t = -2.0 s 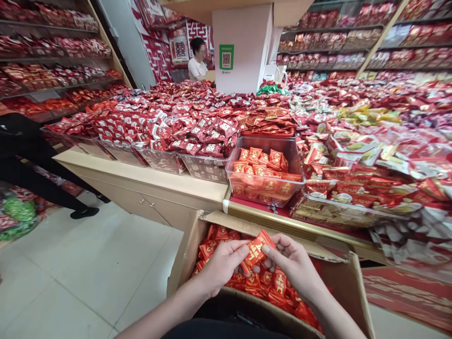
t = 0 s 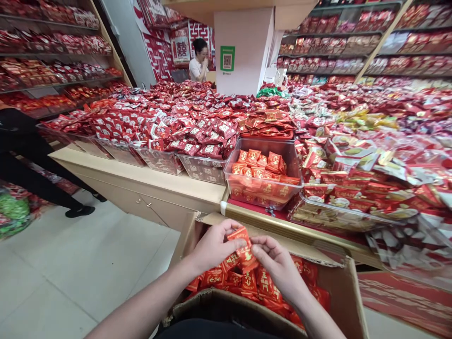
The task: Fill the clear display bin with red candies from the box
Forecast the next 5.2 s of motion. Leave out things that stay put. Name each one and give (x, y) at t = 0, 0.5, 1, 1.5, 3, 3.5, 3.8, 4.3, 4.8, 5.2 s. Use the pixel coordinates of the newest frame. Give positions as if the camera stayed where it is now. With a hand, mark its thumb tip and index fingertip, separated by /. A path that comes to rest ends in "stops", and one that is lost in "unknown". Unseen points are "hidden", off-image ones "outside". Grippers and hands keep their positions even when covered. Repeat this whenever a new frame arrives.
stack of red candy packets with gold lettering: (243, 249) (284, 183) (258, 163) (236, 167) stops
left hand: (247, 240)/(245, 230) (237, 171)/(239, 166) (235, 175)/(241, 167) (228, 165)/(240, 164) (232, 161)/(238, 161) (232, 162)/(233, 165) (232, 164)/(233, 168) (228, 166)/(230, 170) (232, 167)/(236, 169) (230, 170)/(233, 173)
right hand: (254, 246)/(249, 240) (284, 188)/(285, 183) (255, 160)/(259, 163) (239, 170)/(244, 173) (251, 175)/(245, 177) (249, 180)/(245, 179) (250, 182)/(246, 182) (250, 182)/(245, 181) stops

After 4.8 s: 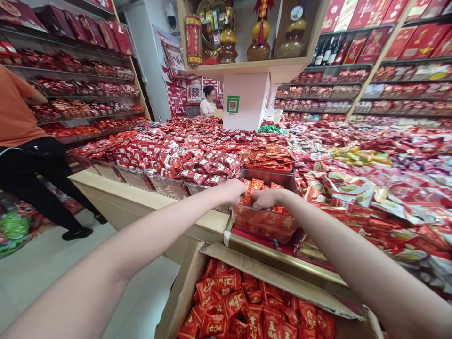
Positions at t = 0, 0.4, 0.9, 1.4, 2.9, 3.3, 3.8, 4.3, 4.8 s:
stack of red candy packets with gold lettering: hidden hidden hidden hidden (277, 312) (275, 287) (291, 324) (285, 326) (266, 291)
left hand: (239, 197)/(242, 200) (237, 200)/(239, 203) (238, 199)/(241, 201) (238, 201)/(241, 203) outside/(263, 297) (278, 297)/(282, 283) (237, 318)/(243, 308) (230, 311)/(238, 294) (267, 292)/(264, 292)
right hand: (256, 214)/(252, 213) (255, 210)/(250, 209) (249, 210)/(247, 208) (259, 198)/(257, 197) (280, 311)/(282, 305) (291, 278)/(294, 286) (292, 322)/(290, 322) (281, 321)/(278, 317) (278, 292)/(273, 276)

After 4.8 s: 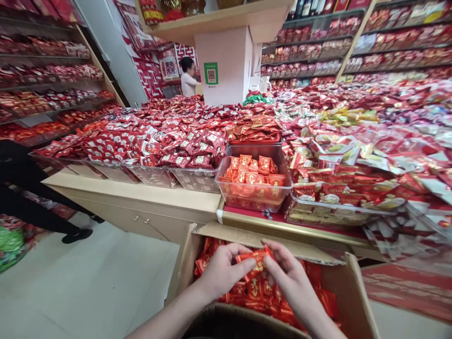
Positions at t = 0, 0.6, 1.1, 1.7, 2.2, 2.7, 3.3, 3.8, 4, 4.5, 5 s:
stack of red candy packets with gold lettering: (255, 260) (259, 238) (251, 231) (280, 284) (278, 281) (257, 241) (252, 244) (256, 230) (252, 229) (257, 173) (237, 177)
left hand: (255, 261)/(253, 261) (257, 239)/(251, 235) (252, 226)/(243, 206) (222, 294)/(227, 282) (225, 289)/(234, 277) (252, 231)/(251, 226) (246, 236)/(247, 237) (250, 232)/(248, 222) (253, 236)/(247, 215) (219, 184)/(226, 176) (226, 177)/(236, 175)
right hand: (265, 260)/(261, 246) (274, 227)/(269, 228) (263, 250)/(264, 229) (280, 284)/(275, 275) (274, 282)/(272, 276) (255, 251)/(253, 254) (257, 252)/(254, 253) (275, 230)/(268, 216) (275, 228)/(266, 225) (268, 177)/(266, 175) (243, 178)/(241, 181)

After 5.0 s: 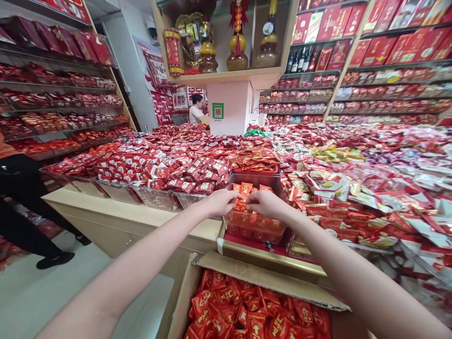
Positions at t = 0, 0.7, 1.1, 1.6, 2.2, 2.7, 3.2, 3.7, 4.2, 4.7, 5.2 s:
stack of red candy packets with gold lettering: (243, 204) (253, 207) (251, 207) (253, 207) (247, 203) (249, 208) (251, 206) (251, 206) hidden hidden hidden
left hand: (232, 204)/(242, 202) (245, 209)/(246, 213) (248, 209)/(241, 214) (248, 210)/(243, 215) (233, 208)/(240, 211) (239, 207)/(250, 208) (235, 196)/(244, 198) (244, 199)/(256, 198) (243, 210)/(248, 207) (238, 201)/(250, 195) (233, 201)/(238, 199)
right hand: (248, 206)/(246, 208) (263, 212)/(261, 216) (260, 212)/(255, 211) (261, 209)/(255, 208) (257, 210)/(252, 216) (260, 210)/(251, 209) (272, 215)/(263, 212) (282, 297)/(274, 301) (273, 208)/(265, 210) (244, 199)/(246, 198) (243, 204)/(243, 201)

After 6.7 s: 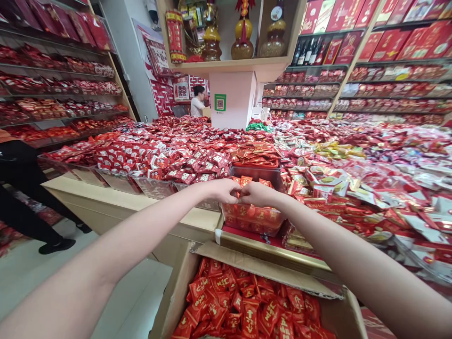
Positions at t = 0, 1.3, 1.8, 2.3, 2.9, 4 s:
left hand: (235, 201)/(238, 200) (242, 202)/(242, 204) (252, 204)/(252, 207) (234, 199)/(243, 203) (246, 202)/(252, 205) (247, 205)/(253, 209)
right hand: (240, 201)/(242, 204) (261, 206)/(257, 208) (269, 198)/(267, 201) (269, 202)/(268, 205) (267, 206)/(260, 209) (258, 212)/(259, 211)

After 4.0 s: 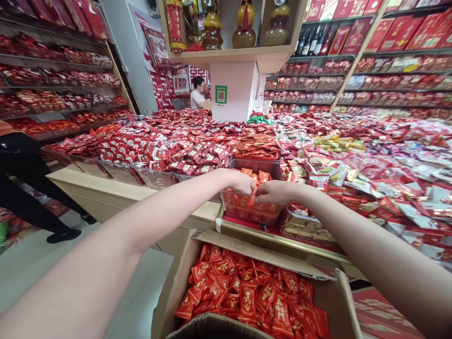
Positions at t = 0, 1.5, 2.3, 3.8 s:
red candy packet with gold lettering: hidden hidden (250, 300) (282, 319)
left hand: (246, 194)/(251, 199) (221, 273)/(228, 275) (249, 315)/(257, 279) (232, 336)/outside
right hand: (256, 201)/(257, 201) (259, 280)/(250, 276) (254, 297)/(254, 303) (279, 331)/(277, 308)

